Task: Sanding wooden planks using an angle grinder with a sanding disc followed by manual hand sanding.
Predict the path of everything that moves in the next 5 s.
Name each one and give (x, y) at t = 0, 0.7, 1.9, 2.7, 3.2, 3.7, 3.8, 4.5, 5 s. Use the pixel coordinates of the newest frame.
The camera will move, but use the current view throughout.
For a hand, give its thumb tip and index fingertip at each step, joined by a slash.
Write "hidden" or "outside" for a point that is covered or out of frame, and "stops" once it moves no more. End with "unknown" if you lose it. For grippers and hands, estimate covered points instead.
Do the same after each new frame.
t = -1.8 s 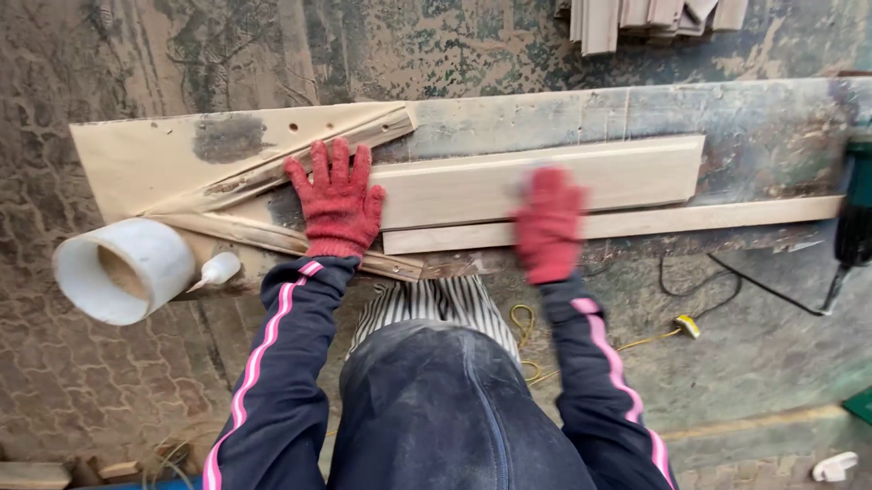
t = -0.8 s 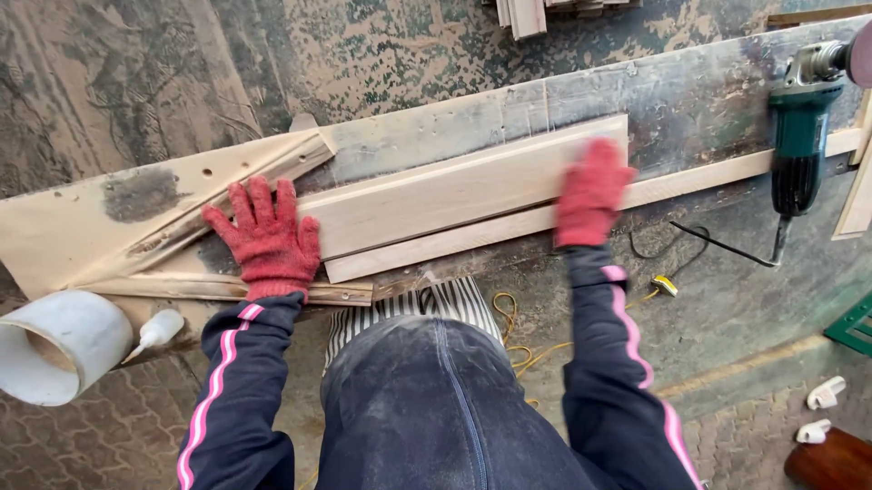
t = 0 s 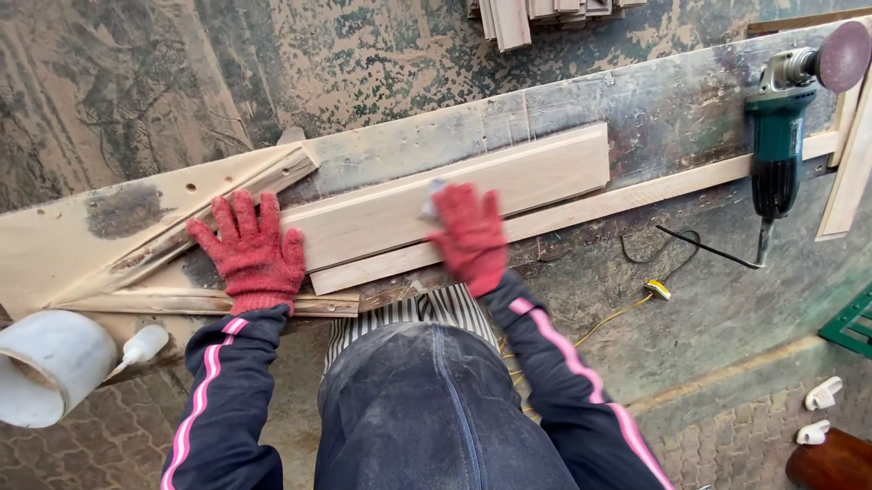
small grey piece of sandpaper: (447, 200) (544, 156) (506, 185) (443, 209) (451, 215) (581, 138) (585, 133) (401, 229) (466, 200)
left hand: (297, 229)/(268, 191) (301, 227)/(270, 189) (312, 224)/(284, 187) (313, 224)/(285, 186) (313, 227)/(281, 187) (371, 250)/(330, 188) (380, 247)/(347, 181) (381, 196)/(372, 153) (373, 189)/(371, 154)
right hand: (434, 224)/(452, 179) (488, 185)/(528, 151) (530, 192)/(507, 175) (434, 242)/(446, 206) (437, 245)/(443, 211) (574, 152)/(579, 131) (586, 146)/(589, 130) (402, 231)/(414, 213) (466, 201)/(472, 189)

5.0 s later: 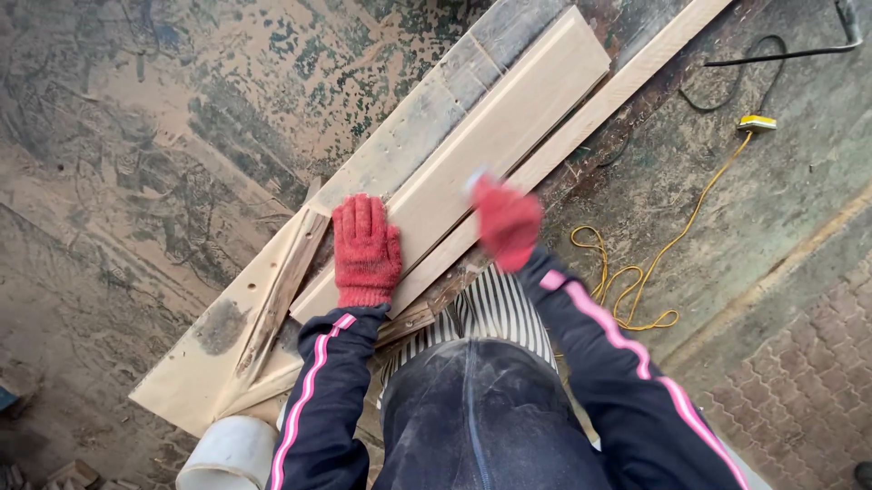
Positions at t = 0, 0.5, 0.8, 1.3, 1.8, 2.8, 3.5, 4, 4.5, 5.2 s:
small grey piece of sandpaper: (482, 186) (508, 164) (500, 168) (458, 212) (451, 229) (456, 205) (477, 183) (443, 236) (447, 232) (548, 71)
right hand: (483, 187)/(483, 174) (494, 174)/(506, 174) (493, 175)/(504, 164) (464, 214)/(472, 213) (463, 221)/(457, 208) (468, 196)/(465, 192) (476, 187)/(483, 185) (447, 233)/(455, 220) (456, 248)/(460, 219) (511, 119)/(530, 71)

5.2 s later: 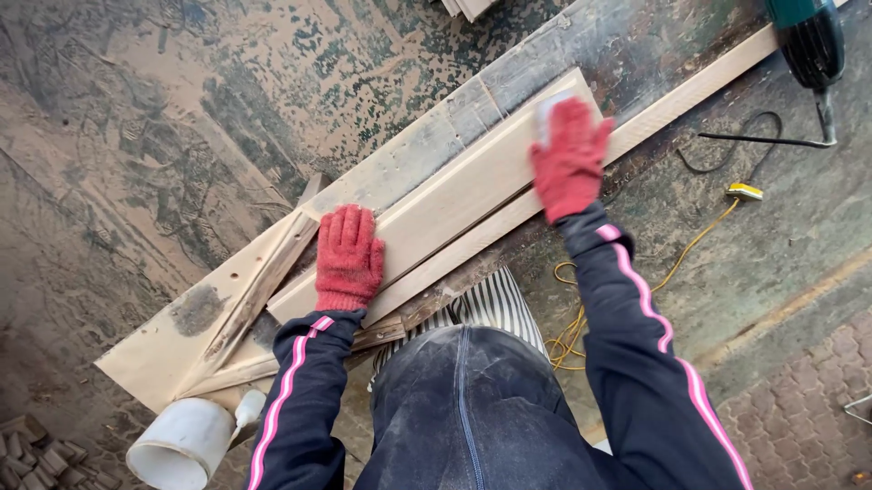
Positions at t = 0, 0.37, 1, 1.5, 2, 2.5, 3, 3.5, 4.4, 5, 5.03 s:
small grey piece of sandpaper: (557, 116) (471, 188) (574, 105) (570, 87) (446, 190) (483, 155) (544, 145) (564, 137) (515, 177) (518, 145) (488, 162)
left hand: (381, 239)/(369, 210) (378, 243)/(366, 213) (378, 244)/(366, 215) (378, 243)/(368, 214) (374, 246)/(363, 218) (373, 245)/(361, 218) (369, 242)/(357, 214) (370, 241)/(359, 214) (372, 242)/(358, 213) (365, 245)/(354, 217) (365, 245)/(354, 217)
right hand: (515, 154)/(540, 112) (525, 169)/(482, 165) (539, 144)/(560, 112) (562, 121)/(575, 95) (459, 212)/(458, 210) (479, 179)/(479, 161) (524, 181)/(522, 155) (535, 175)/(545, 146) (518, 200)/(522, 176) (464, 192)/(493, 145) (437, 215)/(460, 165)

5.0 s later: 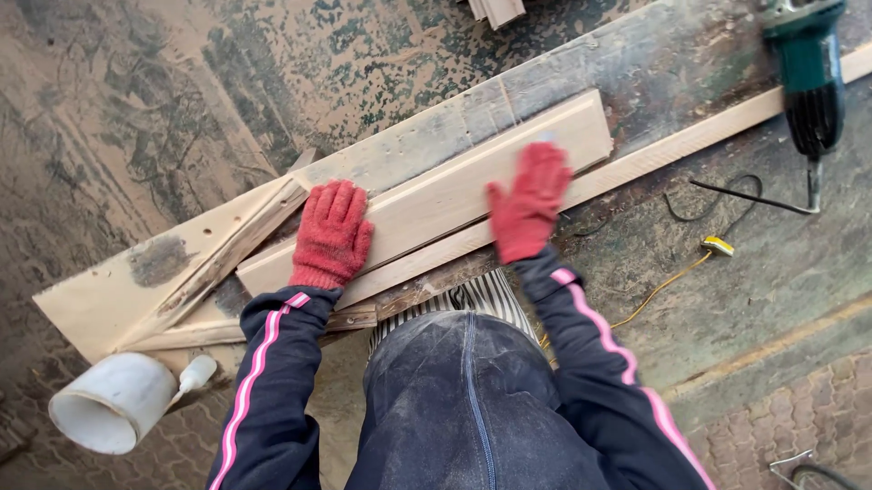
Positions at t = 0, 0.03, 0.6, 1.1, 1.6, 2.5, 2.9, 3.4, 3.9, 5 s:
small grey piece of sandpaper: (542, 152) (510, 163) (484, 181) (531, 165) (521, 200) (489, 227) (442, 241) (441, 233) (440, 233) (489, 221)
left hand: (371, 220)/(365, 189) (370, 221)/(364, 189) (374, 222)/(368, 192) (364, 255)/(334, 226) (372, 250)/(319, 244) (377, 248)/(315, 241) (378, 248)/(316, 243) (377, 246)/(315, 245) (381, 253)/(315, 245) (384, 249)/(318, 242)
right hand: (477, 189)/(517, 148) (447, 206)/(482, 160) (460, 211)/(466, 176) (508, 202)/(508, 166) (525, 241)/(504, 215) (518, 254)/(477, 242) (478, 272)/(441, 255) (474, 274)/(438, 256) (472, 278)/(435, 252) (501, 274)/(476, 241)

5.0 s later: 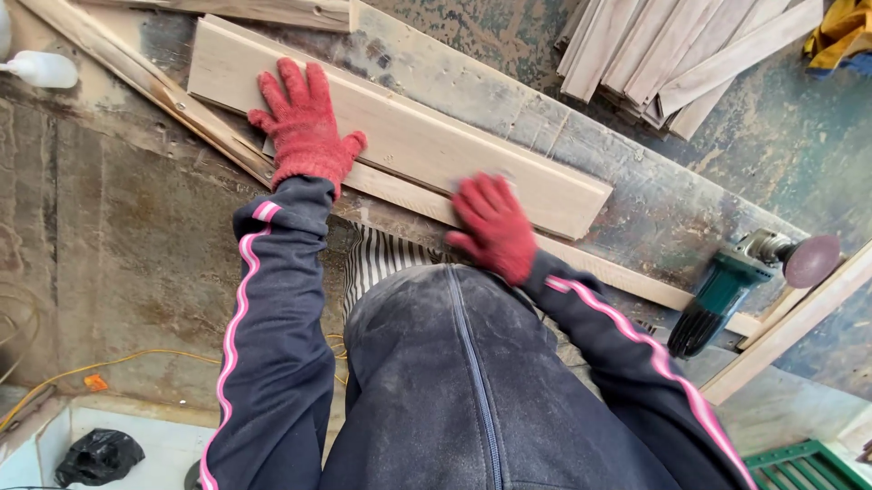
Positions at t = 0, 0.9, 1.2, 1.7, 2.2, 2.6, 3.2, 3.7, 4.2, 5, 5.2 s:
small grey piece of sandpaper: (485, 189) (563, 222) (433, 163) (519, 197) (483, 174) (504, 187) (465, 145) (374, 89) (311, 53) (333, 117) (273, 84)
left hand: (361, 137)/(312, 67) (365, 138)/(316, 68) (363, 136)/(315, 66) (358, 137)/(311, 67) (366, 136)/(319, 65) (248, 108)/(231, 73) (223, 81)/(217, 52) (202, 73)/(199, 42) (191, 68)/(189, 38) stops
right hand: (452, 242)/(459, 196) (527, 259)/(538, 217) (402, 224)/(413, 165) (466, 237)/(486, 192) (444, 216)/(456, 173) (449, 218)/(477, 173) (419, 152)/(448, 125) (339, 113)/(360, 82) (278, 98)/(289, 56) (287, 148)/(304, 112) (244, 133)/(254, 96)

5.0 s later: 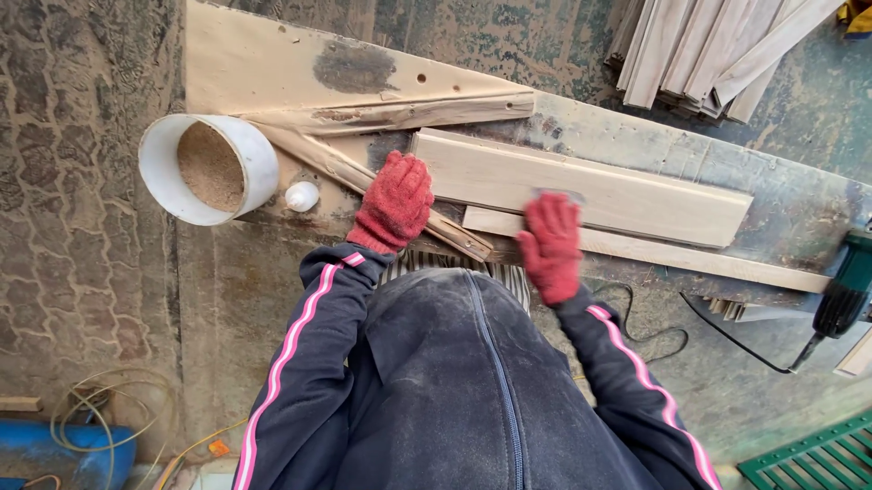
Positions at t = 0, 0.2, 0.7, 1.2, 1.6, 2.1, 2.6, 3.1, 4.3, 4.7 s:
wide pale wooden plank: (575, 189) (575, 189) (575, 189) (575, 189) (575, 189) (575, 189) (575, 189) (610, 182) (761, 224) (787, 215)
small grey piece of sandpaper: (556, 204) (495, 185) (483, 189) (491, 208) (552, 226) (639, 218) (701, 214) (723, 208) (743, 221) (796, 221)
left hand: (436, 189)/(435, 166) (436, 189)/(435, 167) (427, 174)/(411, 153) (410, 160)/(408, 168) (410, 158)/(405, 162) (407, 161)/(393, 136) (505, 135)/(474, 158) (476, 134)/(437, 131) (664, 131)/(667, 135) (689, 120)/(714, 134)
right hand: (515, 235)/(522, 202) (474, 229)/(475, 196) (470, 241)/(464, 206) (490, 259)/(480, 225) (540, 273)/(529, 240) (601, 247)/(611, 217) (663, 220)/(696, 200) (684, 215)/(712, 197) (707, 230)/(739, 211) (743, 230)/(767, 199)

